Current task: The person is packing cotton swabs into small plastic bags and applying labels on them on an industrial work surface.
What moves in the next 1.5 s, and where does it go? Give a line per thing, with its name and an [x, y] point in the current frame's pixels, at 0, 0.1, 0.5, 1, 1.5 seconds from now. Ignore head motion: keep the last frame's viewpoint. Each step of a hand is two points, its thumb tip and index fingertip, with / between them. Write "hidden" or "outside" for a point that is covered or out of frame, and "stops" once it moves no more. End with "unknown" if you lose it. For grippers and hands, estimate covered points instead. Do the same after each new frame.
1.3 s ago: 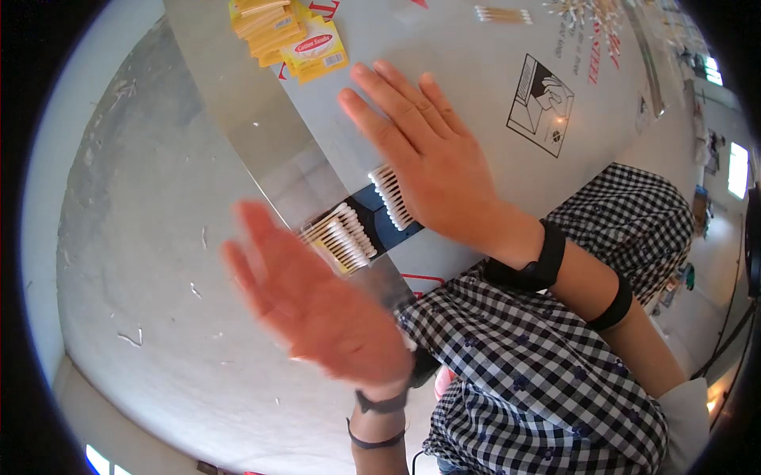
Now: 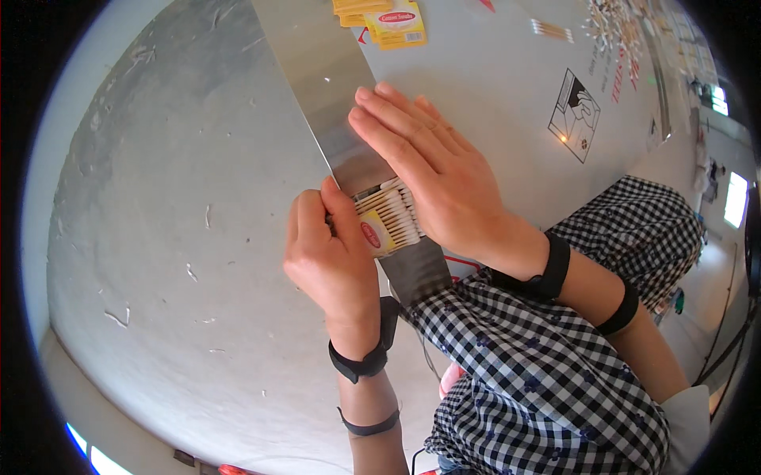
left hand: [328, 180]/[336, 218] [337, 177]/[343, 215] [342, 174]/[349, 206] [325, 178]/[338, 213] [298, 185]/[272, 171]
right hand: [404, 156]/[358, 110] [405, 157]/[361, 110] [384, 178]/[353, 126] [430, 165]/[394, 97] [667, 98]/[664, 21]

